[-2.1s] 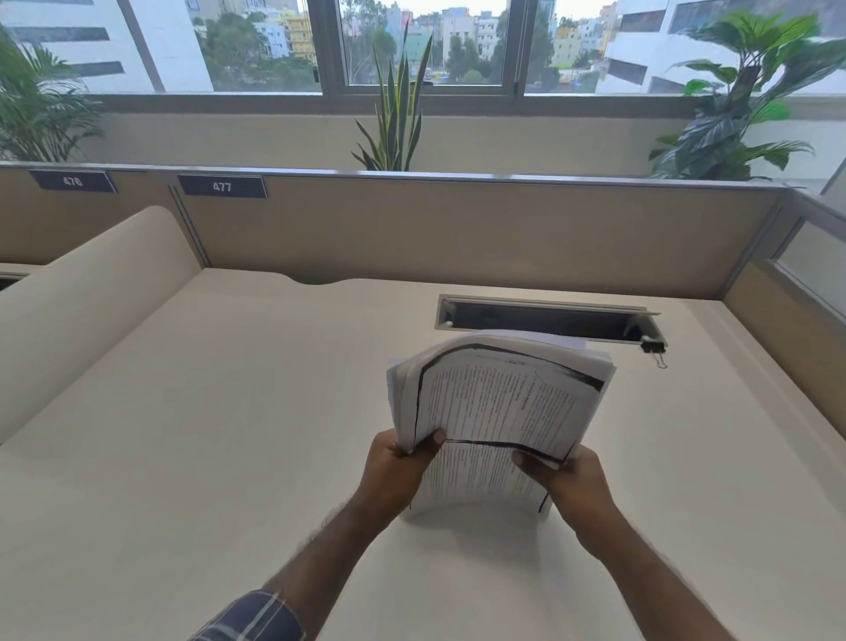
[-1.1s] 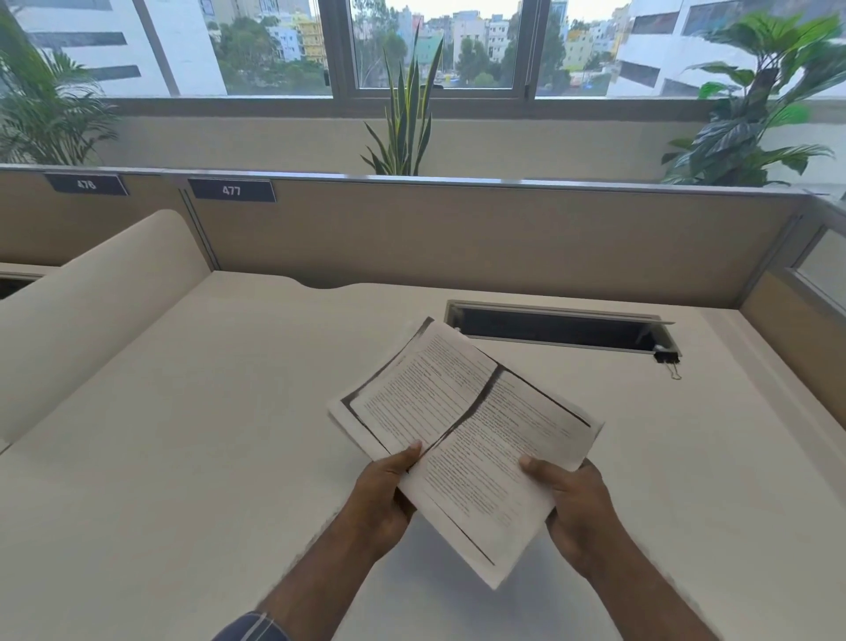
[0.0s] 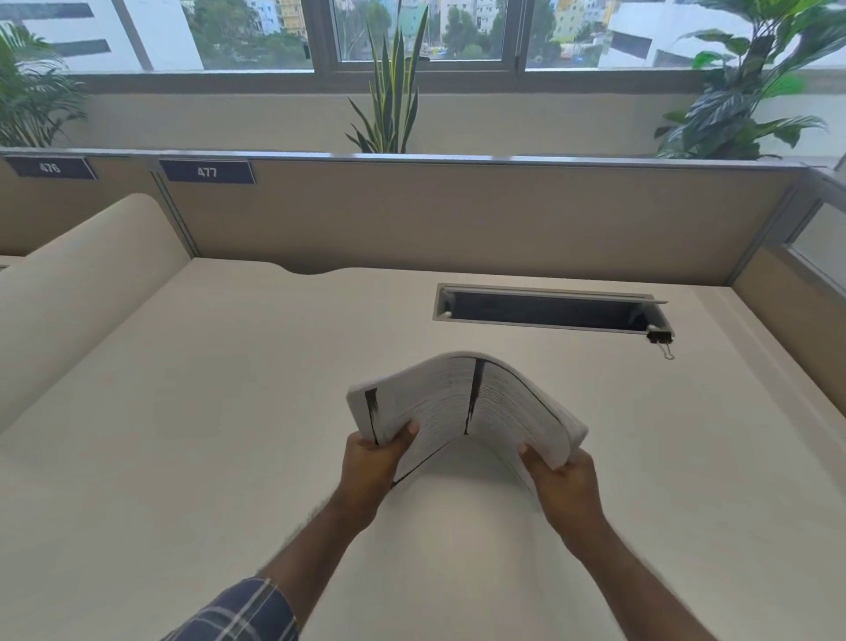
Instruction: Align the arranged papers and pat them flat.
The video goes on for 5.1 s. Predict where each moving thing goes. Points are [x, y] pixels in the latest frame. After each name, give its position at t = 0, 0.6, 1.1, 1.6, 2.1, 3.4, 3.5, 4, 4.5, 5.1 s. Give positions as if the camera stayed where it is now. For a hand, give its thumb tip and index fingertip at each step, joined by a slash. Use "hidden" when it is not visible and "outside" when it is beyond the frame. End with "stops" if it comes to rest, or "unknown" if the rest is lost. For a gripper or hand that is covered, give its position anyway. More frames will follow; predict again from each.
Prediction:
stack of printed papers: [469, 412] [465, 418] [473, 419] [473, 429] [494, 444] [489, 417] [490, 416] [483, 423] [487, 431] [481, 476]
left hand: [418, 425]/[416, 420] [405, 440]/[402, 445] [397, 426]/[396, 431] [407, 382]/[396, 390] [432, 363]/[405, 295] [440, 426]/[455, 423] [441, 428]/[455, 425] [435, 410]/[448, 410] [432, 401]/[443, 397] [426, 400]/[435, 404]
right hand: [522, 444]/[521, 451] [521, 467]/[539, 500] [528, 466]/[537, 450] [493, 426]/[521, 323] [527, 418]/[519, 414] [520, 455]/[527, 488] [519, 459]/[523, 487] [525, 428]/[521, 412] [538, 410]/[526, 404] [526, 458]/[517, 453]

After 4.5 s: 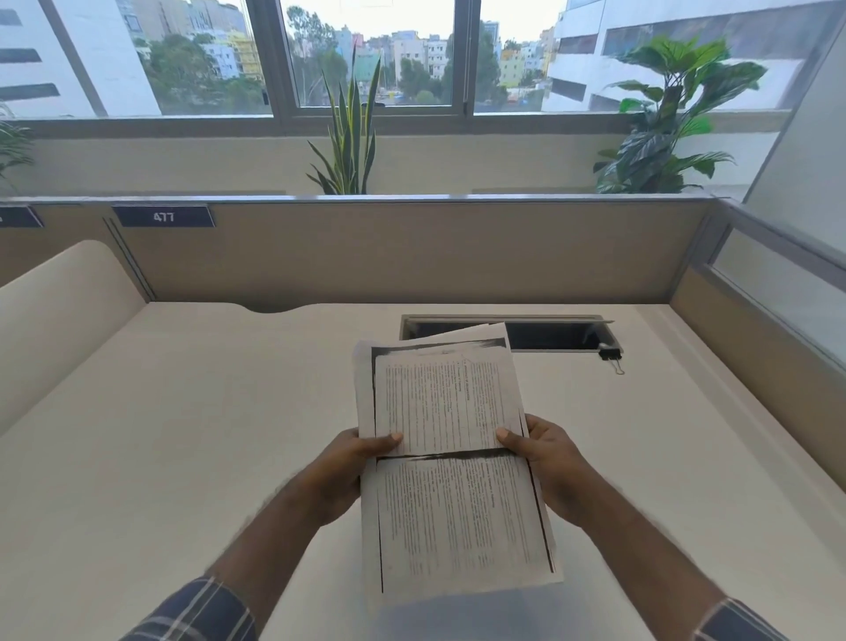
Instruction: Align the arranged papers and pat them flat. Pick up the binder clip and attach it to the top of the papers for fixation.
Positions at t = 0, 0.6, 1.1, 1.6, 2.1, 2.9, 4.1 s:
stack of printed papers: [452, 457] [451, 505] [451, 514] [450, 509] [450, 511] [457, 521] [459, 519]
black binder clip: [611, 355] [611, 355] [611, 355] [611, 355] [582, 375] [535, 408] [460, 451]
left hand: [397, 432]/[408, 427] [393, 431]/[402, 435] [398, 440]/[406, 445] [410, 429]/[412, 433] [411, 428]/[415, 433] [410, 441]/[414, 444] [447, 461]/[451, 455]
right hand: [499, 432]/[488, 428] [493, 481]/[484, 477] [522, 446]/[529, 446] [564, 378]/[571, 367] [594, 366]/[605, 343] [538, 414]/[530, 409] [452, 423]/[451, 437]

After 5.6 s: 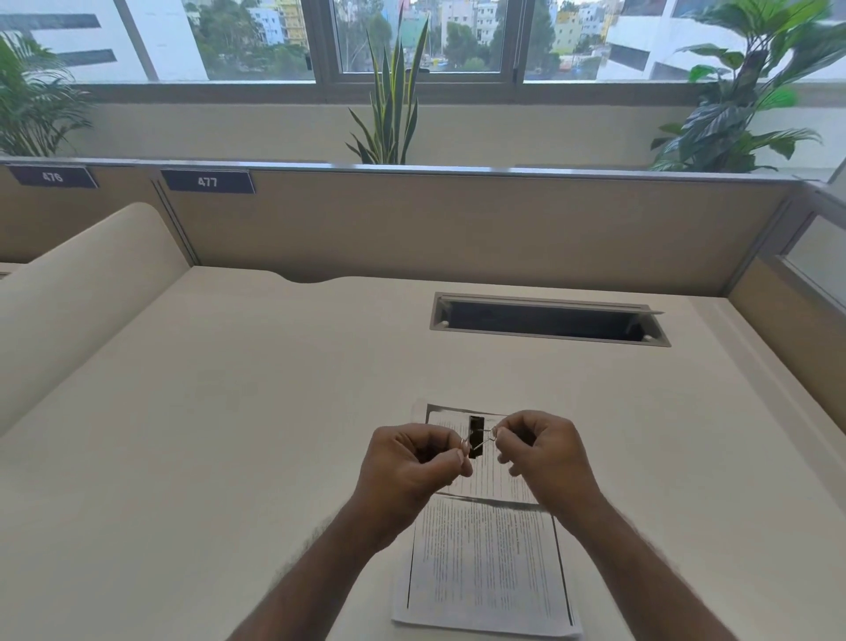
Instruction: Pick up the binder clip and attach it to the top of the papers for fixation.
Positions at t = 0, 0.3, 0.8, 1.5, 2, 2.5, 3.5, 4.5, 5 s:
stack of printed papers: [486, 506] [486, 506] [486, 506] [486, 506] [486, 506] [477, 496] [478, 491] [478, 482] [476, 483]
black binder clip: [476, 436] [482, 435] [452, 446] [448, 434] [470, 416] [477, 426] [455, 377] [430, 387] [430, 387]
left hand: [460, 457]/[467, 464] [440, 432]/[456, 444] [447, 432]/[470, 440] [446, 432]/[451, 423] [426, 423]/[411, 418] [432, 438]/[418, 446] [417, 398]/[423, 401] [420, 396]/[420, 396] [418, 390]/[420, 394]
right hand: [498, 433]/[493, 441] [494, 418]/[479, 426] [470, 428]/[461, 425] [463, 438]/[457, 433] [487, 413]/[482, 417] [489, 424]/[485, 431] [466, 377]/[466, 375] [433, 380]/[431, 377] [439, 389]/[441, 366]

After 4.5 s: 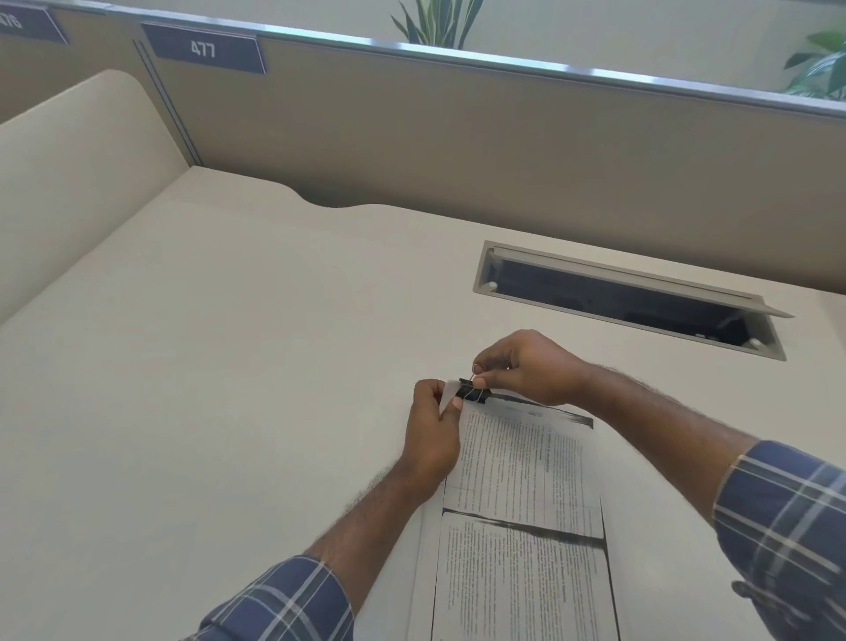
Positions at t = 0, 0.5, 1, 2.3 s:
stack of printed papers: [518, 526] [517, 531] [513, 528] [436, 327]
black binder clip: [472, 391] [471, 390] [446, 357] [398, 184]
left hand: [454, 393]/[454, 391] [453, 386]/[455, 391] [423, 355]/[427, 360] [353, 324]/[361, 324]
right hand: [476, 378]/[472, 368] [482, 393]/[486, 355] [564, 486]/[560, 442] [505, 351]/[491, 341]

